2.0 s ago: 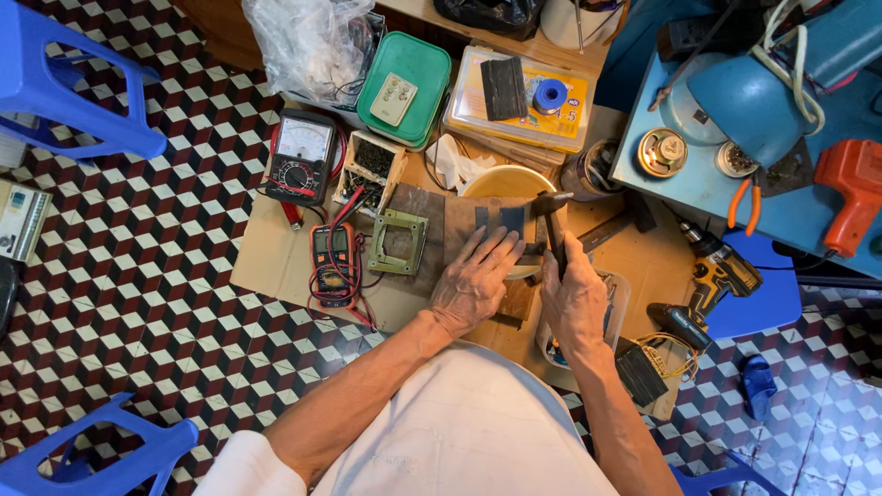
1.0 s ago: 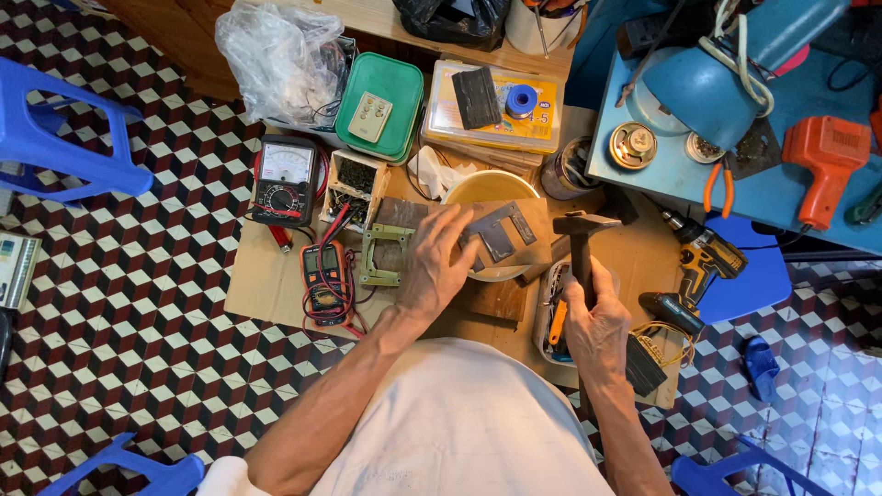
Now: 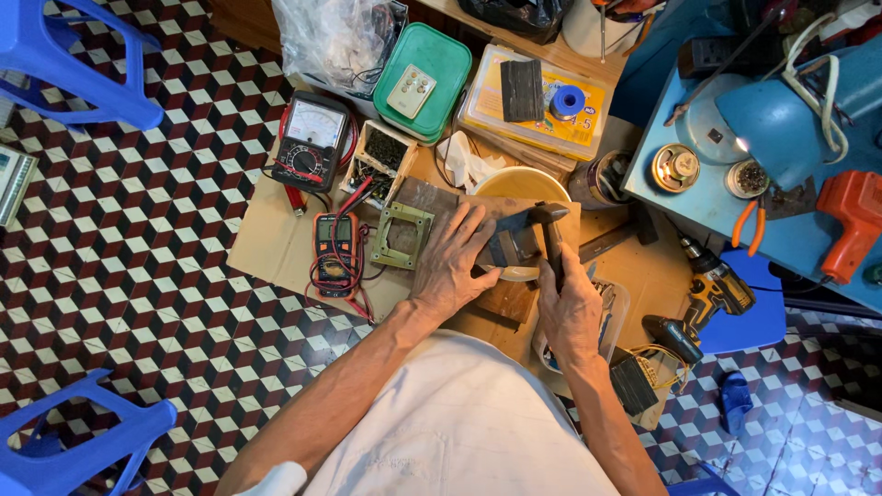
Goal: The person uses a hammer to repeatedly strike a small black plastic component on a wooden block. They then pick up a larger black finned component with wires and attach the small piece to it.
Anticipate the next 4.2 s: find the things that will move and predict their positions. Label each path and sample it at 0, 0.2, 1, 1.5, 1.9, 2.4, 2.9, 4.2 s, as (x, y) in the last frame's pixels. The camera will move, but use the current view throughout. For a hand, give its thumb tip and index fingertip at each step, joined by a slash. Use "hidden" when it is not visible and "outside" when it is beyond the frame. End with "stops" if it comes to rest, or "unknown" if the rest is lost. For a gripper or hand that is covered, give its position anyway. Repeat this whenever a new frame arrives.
wooden-handled hammer: (554, 251) (538, 252) (516, 271) (552, 362) (545, 325) (533, 316) stops
flat brown wooden block: (513, 234) (513, 233) (519, 239) (508, 236) (502, 226) (502, 230) (492, 222) (492, 222)
left hand: (496, 272)/(489, 222) (496, 272)/(489, 222) (493, 279)/(466, 200) (500, 273)/(508, 221) (497, 270)/(509, 220) (526, 282)/(525, 227) (620, 399)/(629, 387) (596, 374)/(609, 350)
right hand: (544, 263)/(557, 241) (532, 272)/(545, 249) (508, 285)/(521, 258) (559, 376)/(576, 358) (547, 324)/(548, 308) (612, 390)/(662, 390) (620, 392)/(663, 386) (618, 411)/(648, 385)

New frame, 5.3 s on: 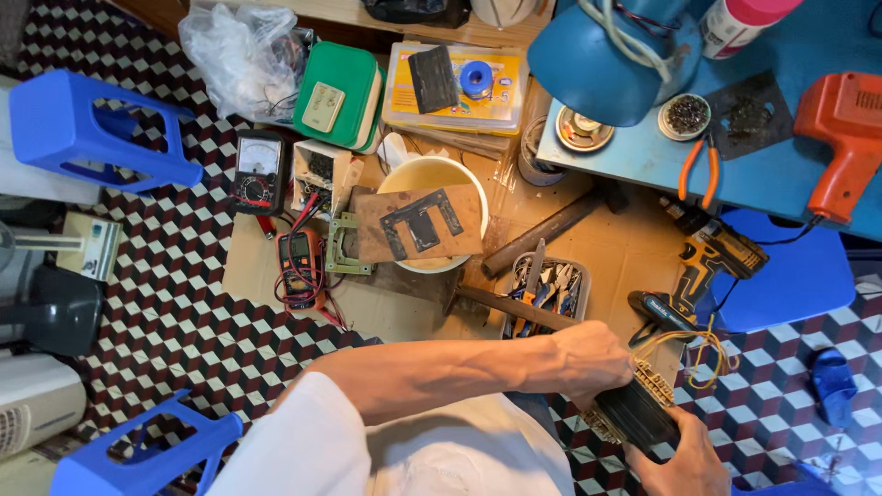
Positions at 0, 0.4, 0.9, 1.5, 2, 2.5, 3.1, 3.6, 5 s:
black E-shaped plate: (420, 226) (420, 226) (443, 217) (362, 224) (373, 243) (392, 243) (392, 246) (509, 274) (540, 236)
black finned transformer with wires: (635, 412) (532, 360) (485, 255) (401, 191) (397, 201) (405, 214) (391, 209) (386, 221) (389, 221)
left hand: (591, 393)/(602, 377) (455, 327)/(473, 256) (441, 192)/(442, 178) (336, 176)/(360, 199) (338, 195)/(362, 225) (352, 213)/(379, 227) (363, 274)/(378, 256) (353, 238)/(339, 198) (418, 249)/(345, 181)
right hand: (628, 445)/(674, 406) (574, 417)/(595, 355) (526, 315)/(569, 267) (437, 250)/(474, 199) (439, 253)/(460, 200) (446, 266)/(471, 209) (417, 314)/(411, 281) (526, 290)/(525, 288) (545, 263)/(548, 246)

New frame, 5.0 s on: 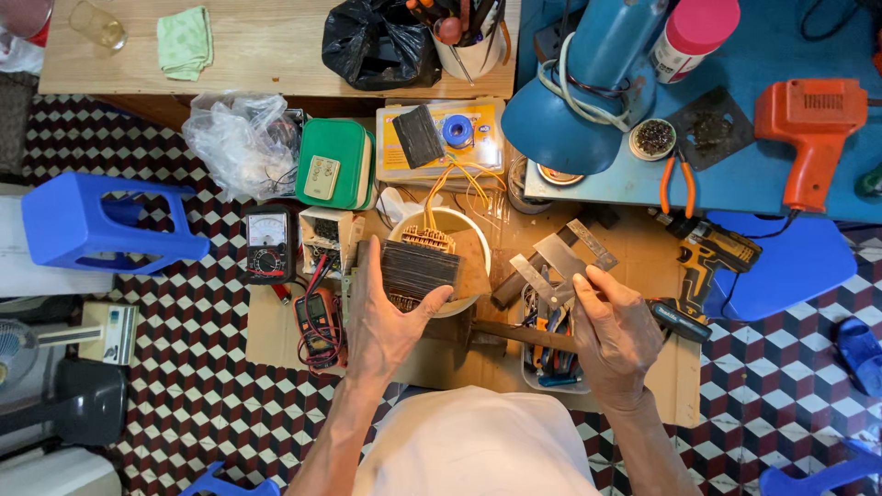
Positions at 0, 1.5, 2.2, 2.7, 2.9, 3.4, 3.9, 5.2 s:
black E-shaped plate: (565, 265) (538, 254) (556, 272) (536, 264) (532, 268) (523, 267) (542, 307) (539, 329)
left hand: (449, 293)/(369, 237) (451, 286)/(368, 242) (522, 302)/(515, 294) (523, 314)/(509, 309) (523, 318)/(511, 309) (527, 320)/(513, 311) (504, 254)/(488, 226) (532, 336)/(542, 327)
right hand: (574, 290)/(577, 276) (556, 278)/(555, 259) (583, 283)/(604, 254) (531, 299)/(550, 262) (527, 300)/(544, 261) (522, 301)/(544, 265) (570, 282)/(561, 270) (567, 336)/(556, 330)

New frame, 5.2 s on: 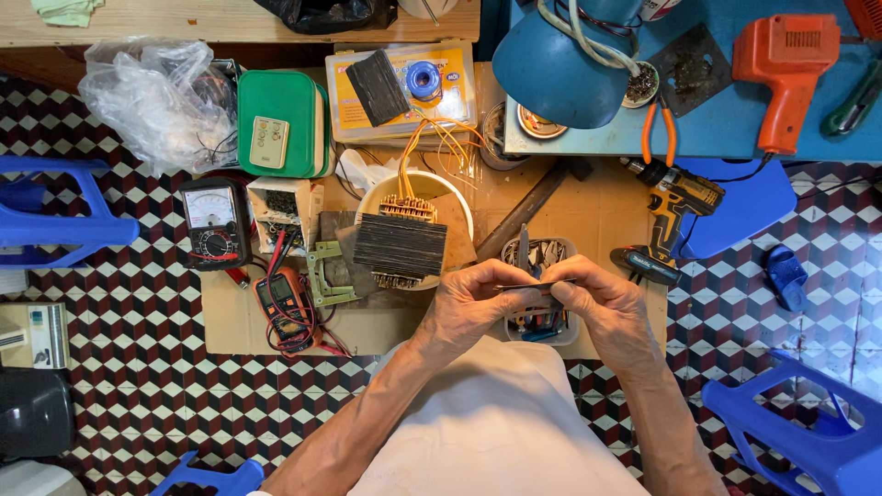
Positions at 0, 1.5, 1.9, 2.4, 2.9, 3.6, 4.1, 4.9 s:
black E-shaped plate: (531, 285) (545, 268) (547, 268) (543, 263) (538, 277) (525, 291) (565, 312) (531, 273)
left hand: (525, 295)/(534, 284) (536, 276)/(533, 261) (538, 273)/(533, 262) (542, 271)/(540, 252) (495, 265)/(498, 257) (505, 256)/(517, 235) (480, 285)/(456, 230) (442, 252)/(368, 188)
right hand: (560, 289)/(547, 284) (557, 278)/(562, 271) (558, 275)/(564, 268) (559, 277)/(562, 270) (562, 277)/(557, 259) (551, 289)/(541, 284) (591, 304)/(586, 298) (545, 264)/(534, 253)

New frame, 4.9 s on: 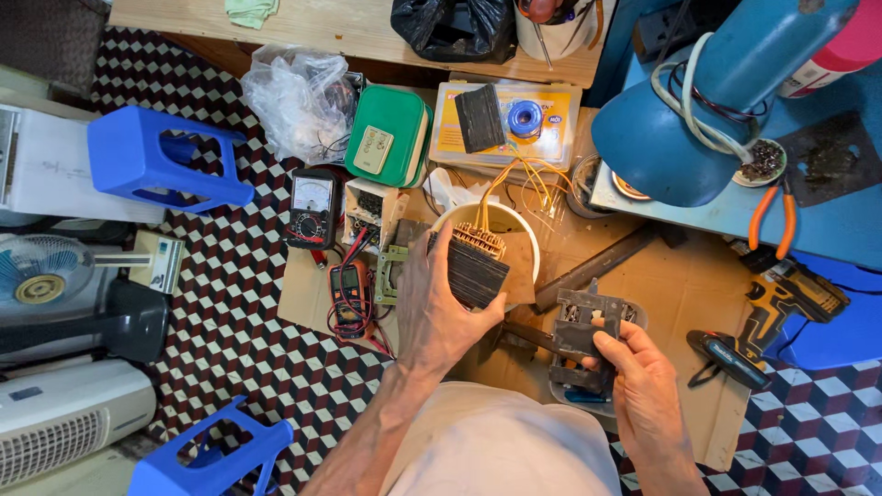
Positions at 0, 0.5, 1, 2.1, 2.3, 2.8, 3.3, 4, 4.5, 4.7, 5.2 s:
black E-shaped plate: (586, 342) (574, 319) (567, 324) (551, 322) (547, 299) stops
left hand: (498, 296)/(444, 220) (488, 308)/(469, 220) (474, 334)/(475, 230) (451, 299)/(479, 243) (455, 296)/(477, 245) (466, 293)/(470, 243) (481, 285)/(455, 244) (441, 329)/(513, 248) (459, 315)/(494, 230) (472, 320)/(486, 225) (508, 309)/(479, 220)
right hand: (603, 337)/(595, 321) (592, 316)/(580, 307) (579, 320)/(565, 313) (569, 310)/(556, 311) (565, 288)/(549, 284) (565, 284)/(548, 276) (563, 286)/(550, 281) (563, 287)/(549, 282) (567, 289)/(554, 292) stops

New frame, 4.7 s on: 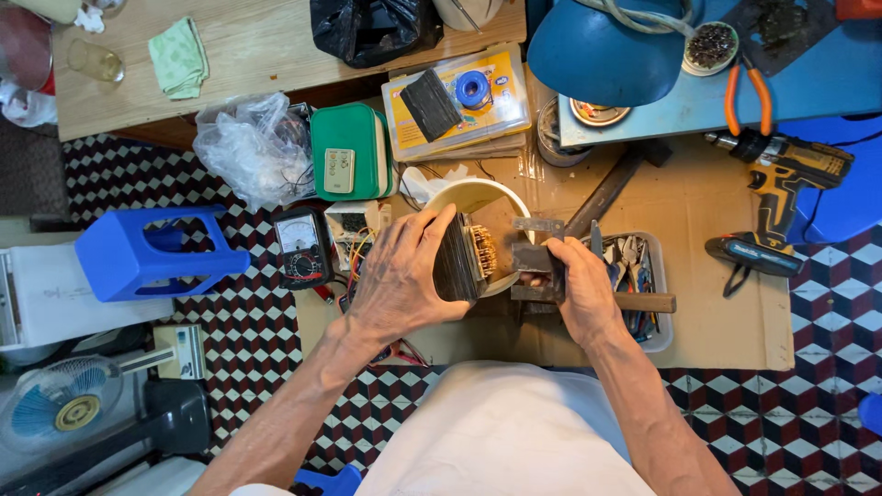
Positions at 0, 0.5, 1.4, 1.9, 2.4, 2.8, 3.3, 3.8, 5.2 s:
black E-shaped plate: (540, 259) (537, 256) (545, 268) (554, 267) (548, 248) (484, 241) (468, 236) (468, 234) (460, 237)
left hand: (464, 301)/(447, 205) (495, 281)/(438, 203) (435, 289)/(459, 227) (444, 287)/(458, 228) (439, 286)/(453, 225) (436, 286)/(447, 227) (434, 290)/(447, 233) (433, 293)/(447, 232) (436, 291)/(426, 248)
right hand: (553, 241)/(544, 252) (552, 241)/(542, 250) (557, 265)/(549, 257) (566, 265)/(558, 257) (548, 271)/(557, 261) (512, 263)/(511, 242) (506, 262)/(503, 243) (496, 260)/(495, 238) (487, 264)/(482, 243)

